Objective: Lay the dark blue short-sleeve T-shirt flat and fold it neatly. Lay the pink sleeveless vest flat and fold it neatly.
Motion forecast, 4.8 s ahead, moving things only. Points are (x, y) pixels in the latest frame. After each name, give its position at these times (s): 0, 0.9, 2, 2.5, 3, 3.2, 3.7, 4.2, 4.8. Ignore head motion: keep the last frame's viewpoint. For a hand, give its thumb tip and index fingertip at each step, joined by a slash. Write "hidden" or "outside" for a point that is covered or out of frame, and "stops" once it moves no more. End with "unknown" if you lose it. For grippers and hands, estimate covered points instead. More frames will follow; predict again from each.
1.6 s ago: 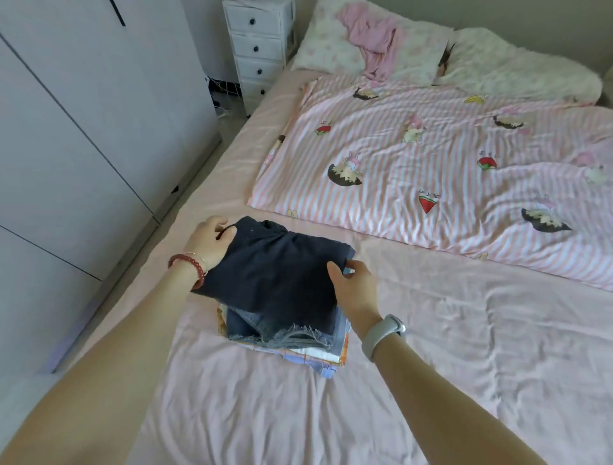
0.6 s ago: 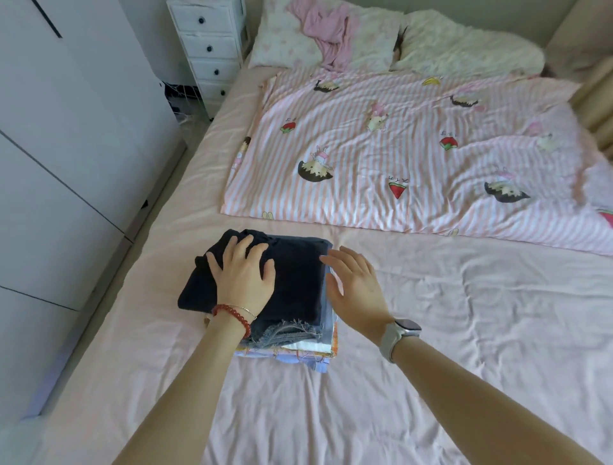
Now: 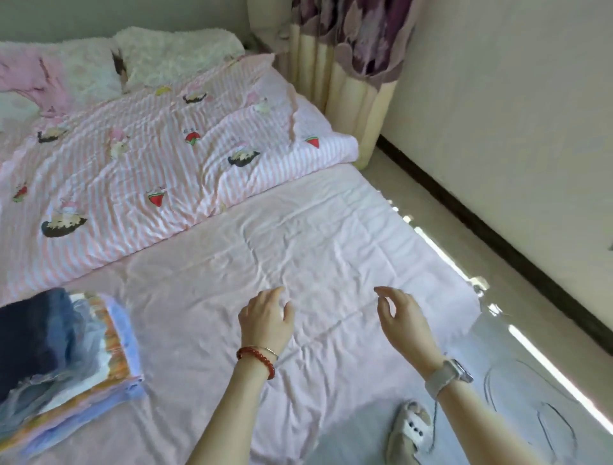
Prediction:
pink sleeveless vest: (35, 79) (35, 79) (35, 79) (35, 79) (35, 79) (35, 79) (35, 79) (35, 74) (116, 77)
left hand: (286, 298)/(281, 281) (509, 177)/(502, 171) (379, 13)/(368, 14) outside (170, 1)/(158, 4) (152, 24)/(140, 27) (129, 96)/(113, 101) (134, 112)/(120, 120) (134, 112)/(129, 118)
right hand: (381, 298)/(373, 288) (591, 196)/(581, 201) (403, 8)/(393, 11) outside outside (167, 5)/(160, 11) (113, 66)/(102, 68) (73, 101)/(61, 100) (150, 83)/(151, 86)

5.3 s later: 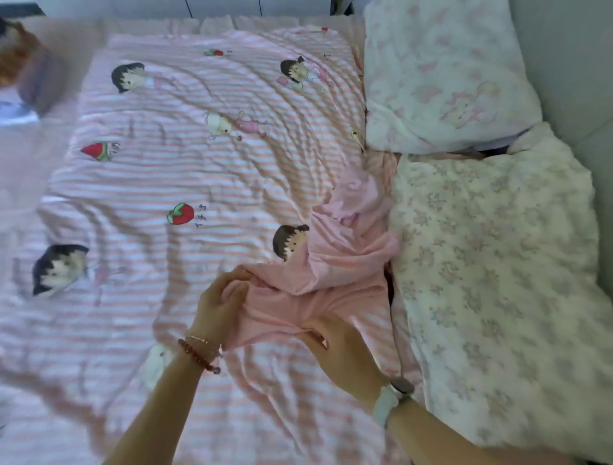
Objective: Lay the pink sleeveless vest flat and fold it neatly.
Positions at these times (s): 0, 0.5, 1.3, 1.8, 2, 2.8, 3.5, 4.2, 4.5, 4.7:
pink sleeveless vest: (321, 264) (193, 368) (181, 358) (193, 362) (158, 361) hidden hidden hidden hidden hidden
left hand: (252, 286)/(252, 279) (92, 387)/(88, 369) (144, 392)/(150, 385) (176, 317)/(177, 314) (103, 264)/(100, 254) unknown
right hand: (301, 335)/(304, 333) (263, 406)/(260, 395) (228, 400)/(245, 375) (264, 380)/(261, 378) (317, 324)/(313, 318) unknown

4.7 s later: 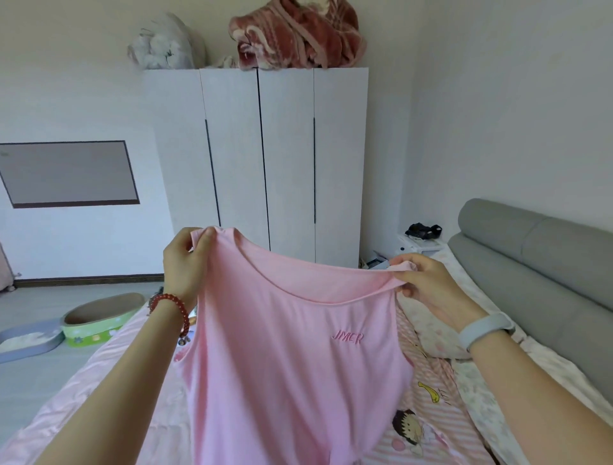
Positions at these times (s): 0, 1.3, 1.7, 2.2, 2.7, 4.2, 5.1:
pink sleeveless vest: (292, 374) (288, 316) (291, 417) (287, 436) (289, 458) outside (297, 417)
left hand: (208, 228)/(213, 234) (240, 234)/(236, 244) (253, 346)/(244, 346) outside outside (311, 426)/(312, 407) (275, 354)/(274, 356)
right hand: (391, 275)/(389, 267) (362, 244)/(360, 246) (336, 347)/(337, 339) outside outside (333, 415)/(330, 398) (327, 353)/(324, 353)

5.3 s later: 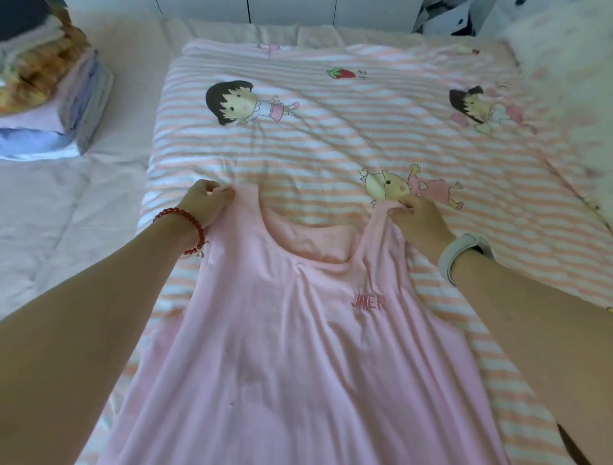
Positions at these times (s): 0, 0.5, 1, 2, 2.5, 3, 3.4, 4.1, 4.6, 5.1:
pink sleeveless vest: (302, 369) outside outside outside outside outside outside outside outside outside
left hand: (231, 189)/(226, 194) (207, 218)/(213, 201) outside outside outside outside outside outside outside outside
right hand: (396, 209)/(400, 216) (430, 233)/(433, 231) outside outside outside outside outside outside outside outside

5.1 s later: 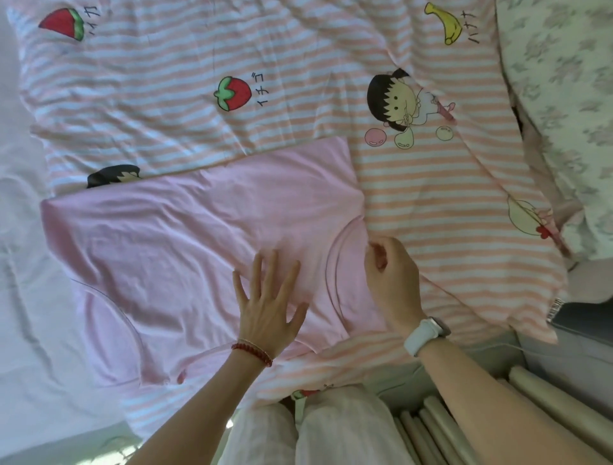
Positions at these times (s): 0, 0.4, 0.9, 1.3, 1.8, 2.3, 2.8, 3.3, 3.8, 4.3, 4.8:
pink sleeveless vest: (220, 264) (226, 261) (225, 263) (222, 263) (220, 269) (117, 313) (144, 295) (145, 294) (145, 285) (140, 289) (146, 285)
left hand: (305, 299)/(294, 260) (247, 351)/(243, 311) (178, 381)/(195, 344) (271, 315)/(266, 277) (287, 304)/(288, 274) (28, 312)/(47, 308) (93, 281)/(76, 258) (38, 214)/(47, 229) (35, 192)/(48, 186) (84, 308)/(80, 297) (78, 332)/(78, 336)
right hand: (369, 249)/(368, 244) (333, 313)/(341, 322) (347, 320)/(346, 321) (363, 261)/(363, 258) (335, 218)/(340, 233) (54, 306)/(58, 296) (143, 253)/(127, 255) (169, 234)/(171, 222) (132, 323)/(131, 309) (100, 375)/(98, 366) (195, 334)/(202, 322)

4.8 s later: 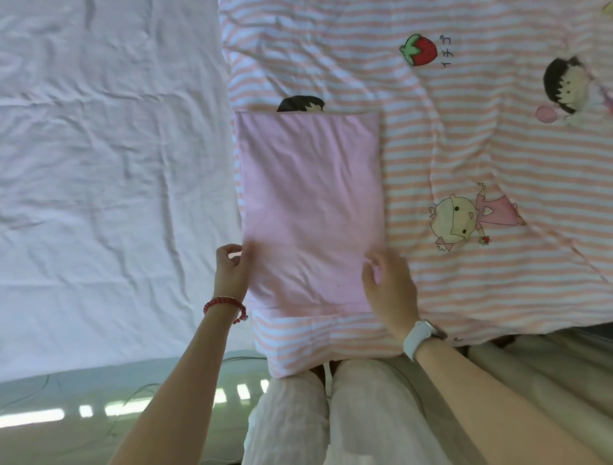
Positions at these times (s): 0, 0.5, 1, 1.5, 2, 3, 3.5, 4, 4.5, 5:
pink sleeveless vest: (311, 213) (314, 218) (313, 222) (314, 222) (331, 171) (332, 166) (328, 167) (334, 167) (325, 186) (43, 395)
left hand: (250, 242)/(243, 248) (244, 244)/(227, 238) (261, 118)/(256, 111) (261, 114)/(259, 113) (265, 46)/(261, 50) (266, 204)/(278, 203) (310, 135)/(296, 104) (273, 140)/(270, 160) (252, 169)/(250, 175) outside
right hand: (367, 262)/(365, 255) (405, 245)/(403, 238) (362, 111)/(364, 113) (361, 115)/(364, 110) (400, 47)/(419, 45) (405, 208)/(397, 203) (347, 146)/(343, 120) (396, 154)/(399, 165) (381, 163)/(382, 155) (94, 345)/(87, 354)

